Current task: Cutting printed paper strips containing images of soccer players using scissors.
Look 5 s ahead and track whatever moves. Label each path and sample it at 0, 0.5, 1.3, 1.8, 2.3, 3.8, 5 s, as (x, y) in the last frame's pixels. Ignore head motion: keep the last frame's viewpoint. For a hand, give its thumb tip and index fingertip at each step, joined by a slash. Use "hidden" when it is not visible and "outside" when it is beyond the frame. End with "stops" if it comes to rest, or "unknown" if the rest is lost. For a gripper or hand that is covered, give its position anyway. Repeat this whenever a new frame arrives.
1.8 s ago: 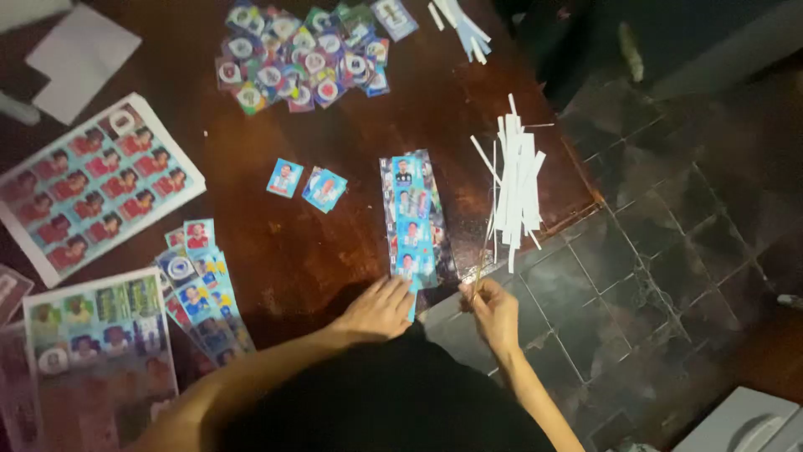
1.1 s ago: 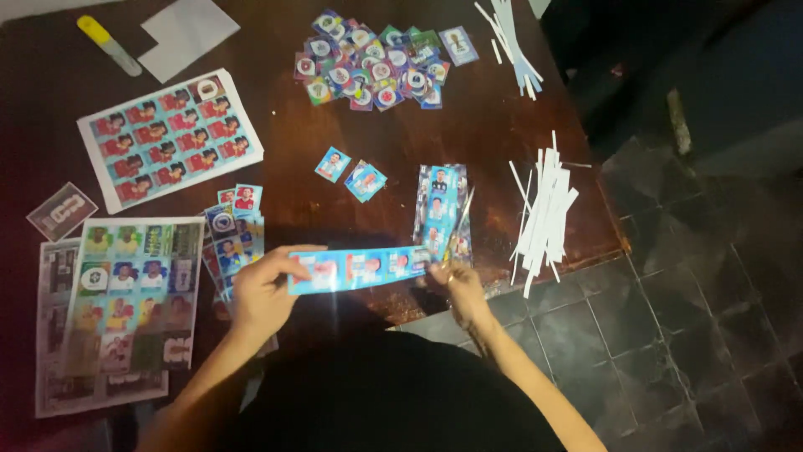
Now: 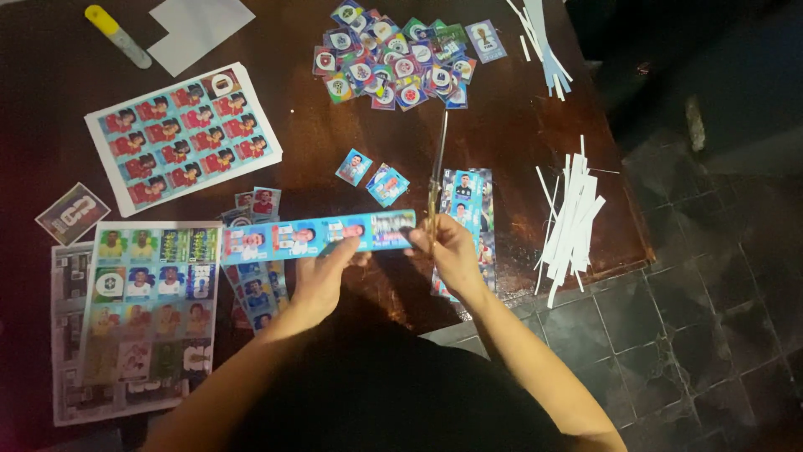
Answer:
gold-handled scissors: (434, 191) (375, 273) (386, 249) (396, 243) (395, 243) (392, 246) (416, 213)
blue strip of soccer player stickers: (319, 236) (257, 216) (318, 224) (332, 213) (333, 216) (331, 220) (343, 239)
left hand: (354, 241)/(358, 234) (279, 208)/(280, 199) (352, 220)/(351, 212) (365, 213)/(362, 203) (364, 214)/(365, 205) (364, 217)/(362, 208) (340, 255)/(342, 245)
right hand: (414, 237)/(421, 237) (380, 319)/(383, 307) (393, 286)/(389, 290) (397, 281)/(397, 280) (397, 281)/(399, 282) (393, 283)/(395, 293) (408, 250)/(411, 257)

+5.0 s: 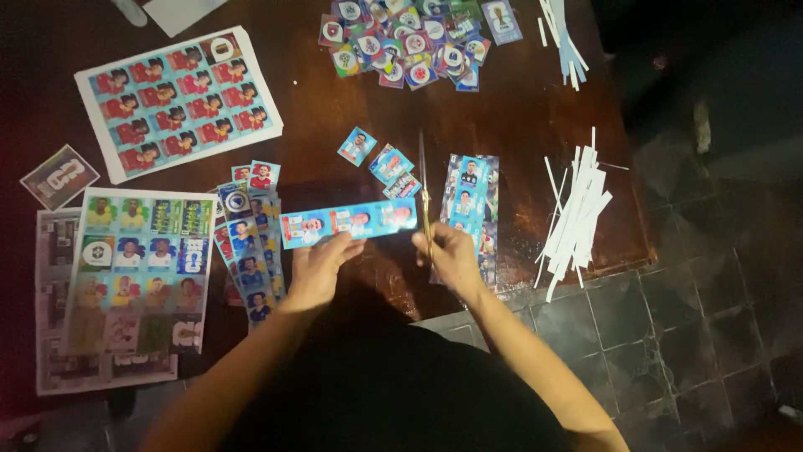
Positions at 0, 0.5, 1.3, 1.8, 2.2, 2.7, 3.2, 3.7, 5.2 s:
gold-handled scissors: (425, 201) (406, 242) (401, 237) (399, 237) (398, 236) (394, 235) (379, 241) (424, 204) (400, 239)
blue strip of soccer player stickers: (349, 222) (361, 195) (364, 196) (362, 198) (362, 198) (335, 205) (304, 211) (372, 235) (385, 193)
left hand: (345, 239)/(347, 228) (360, 208)/(361, 196) (359, 211)/(363, 199) (357, 212)/(361, 200) (356, 211)/(362, 202) (352, 212)/(358, 203) (315, 221)/(317, 207) (357, 249)/(362, 239) (360, 207)/(361, 196)
right hand: (414, 237)/(417, 245) (407, 288)/(403, 285) (403, 279)/(400, 279) (401, 279)/(399, 280) (400, 280)/(400, 281) (394, 273)/(398, 281) (376, 264)/(383, 276) (406, 244)/(410, 250) (404, 281)/(404, 283)

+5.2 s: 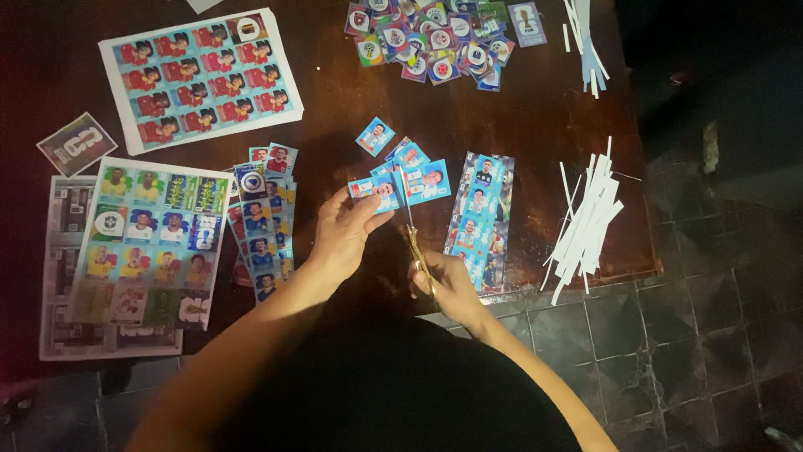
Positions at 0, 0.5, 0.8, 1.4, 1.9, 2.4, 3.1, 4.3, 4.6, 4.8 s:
gold-handled scissors: (412, 234) (413, 233) (411, 233) (408, 236) (402, 223) (413, 215) (429, 227) (465, 237) stops
blue strip of soccer player stickers: (398, 187) (400, 187) (399, 188) (371, 196) (377, 181) stops
blue soccer player sticker: hidden hidden hidden (416, 175) (416, 175) (416, 175) (432, 126) (453, 182) (450, 185) (447, 185)
left hand: (374, 198)/(376, 187) (376, 197)/(378, 188) (374, 199)/(377, 188) (372, 200)/(373, 191) (358, 161)/(354, 141) (411, 165)/(406, 159) (414, 135)/(409, 135) (436, 203)/(433, 189) stops
right hand: (413, 275)/(412, 278) (414, 275)/(413, 278) (412, 277)/(413, 279) (406, 276)/(410, 285) (404, 259)/(411, 270) (411, 242)/(418, 253) (424, 260)/(434, 266) (464, 290)/(458, 285) stops

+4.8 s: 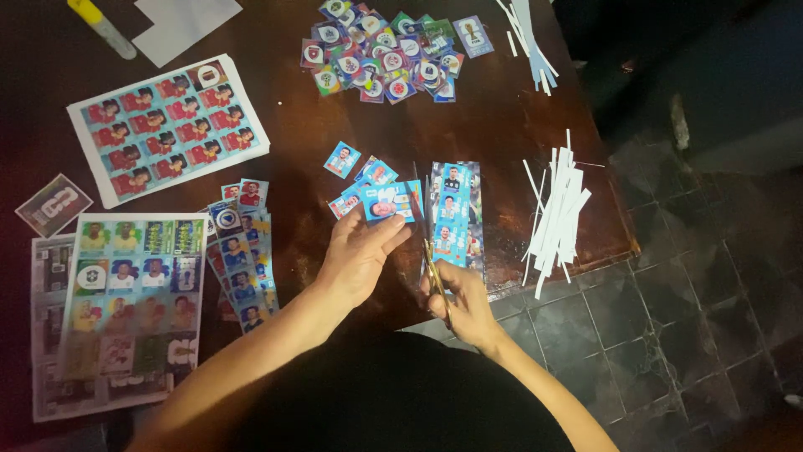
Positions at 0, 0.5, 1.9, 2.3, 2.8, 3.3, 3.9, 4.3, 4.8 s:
gold-handled scissors: (428, 249) (423, 251) (498, 258) (538, 272) (538, 266) (538, 266) (543, 265) (556, 259) (539, 273)
blue soccer player sticker: (393, 202) (386, 205) (510, 207) (582, 209) (572, 207) (575, 209) (575, 214) (561, 216) hidden
left hand: (396, 221)/(394, 206) (391, 223)/(384, 208) (484, 224)/(485, 212) (542, 222)/(548, 210) (537, 223)/(543, 210) (540, 222)/(547, 213) (543, 227)/(548, 218) (529, 228)/(536, 220) (315, 236)/(317, 229)
right hand: (432, 302)/(429, 296) (426, 302)/(427, 294) (479, 299)/(480, 303) (514, 290)/(516, 298) (514, 288)/(515, 300) (517, 289)/(516, 300) (521, 291)/(518, 301) (534, 283)/(527, 293) (526, 303)/(519, 311)

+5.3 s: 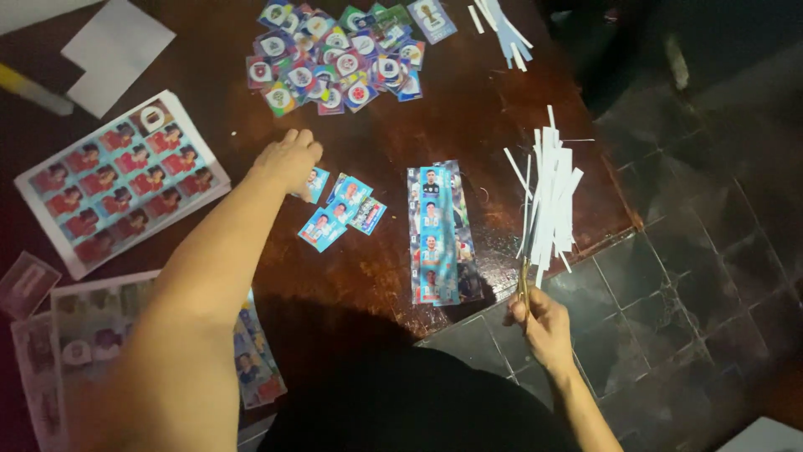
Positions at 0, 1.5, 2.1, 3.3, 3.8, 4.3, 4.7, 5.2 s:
gold-handled scissors: (524, 266) (466, 265) (463, 264) (464, 264) (461, 263) (459, 262) (465, 265) (467, 264)
blue sticker of dark-haired player: (311, 183) (434, 205) (429, 208) (428, 210) (426, 213) (424, 213) (433, 217) (437, 215)
left hand: (305, 199)/(315, 157) (432, 211)/(438, 195) (429, 212)/(435, 196) (427, 215)/(432, 200) (425, 214)/(430, 199) (423, 215)/(428, 197) (430, 220)/(437, 200) (434, 218)/(440, 204)
right hand: (514, 305)/(511, 305) (463, 329)/(460, 310) (459, 329)/(458, 312) (462, 331)/(458, 309) (457, 329)/(460, 312) (452, 326)/(462, 317) (464, 336)/(465, 318) (463, 332)/(466, 317)

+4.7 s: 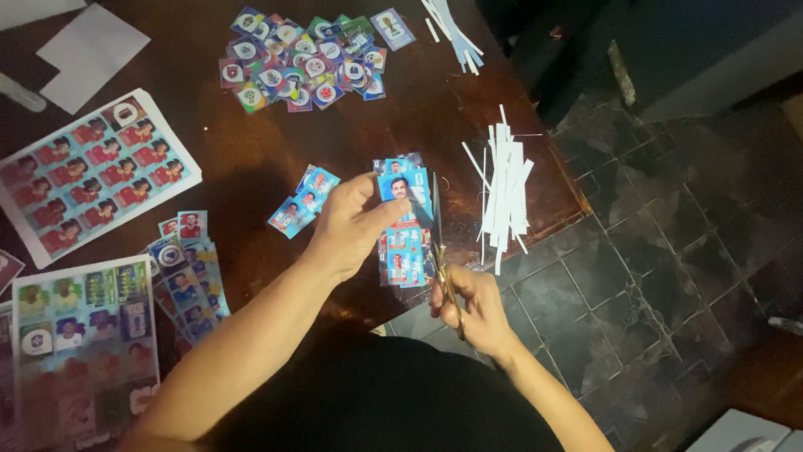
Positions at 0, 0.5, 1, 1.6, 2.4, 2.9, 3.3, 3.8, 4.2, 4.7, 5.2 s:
gold-handled scissors: (439, 251) (440, 251) (440, 252) (488, 255) (538, 232) (517, 239) (522, 242) (537, 237) (502, 257) (500, 268) (466, 260)
team photo sticker: hidden hidden hidden (343, 201) (343, 201) (343, 201) (343, 201) (343, 201) (343, 201) (327, 190) (304, 183)
blue soccer player sticker: (309, 200) (309, 200) (309, 200) (309, 200) (309, 200) (309, 200) (309, 200) (309, 200) (309, 200) (297, 188) (277, 191)
blue sticker of dark-haired player: (405, 198) (416, 195) (418, 197) (568, 184) (619, 175) (603, 190) (612, 191) (523, 188) (273, 196) (251, 187) (251, 187)
small stack of blue player stickers: (320, 181) (320, 181) (320, 181) (320, 181) (320, 181) (320, 181) (320, 181) (320, 181) (320, 181) (303, 174) (282, 172)
left hand: (405, 207)/(410, 189) (409, 206)/(413, 193) (410, 205)/(416, 190) (479, 203)/(484, 195) (511, 199)/(517, 193) (511, 210)/(517, 205) (516, 211)/(520, 206) (461, 204)/(465, 201) (270, 195)/(258, 187) (335, 242)/(332, 202) (401, 313)/(409, 250)
right hand: (438, 313)/(441, 304) (437, 310)/(443, 303) (430, 306)/(445, 302) (473, 296)/(480, 303) (542, 264)/(514, 268) (509, 272)/(497, 274) (511, 273)/(504, 279) (534, 263)/(509, 269) (503, 284)/(493, 295) (494, 300)/(485, 305) (442, 280)/(460, 289)

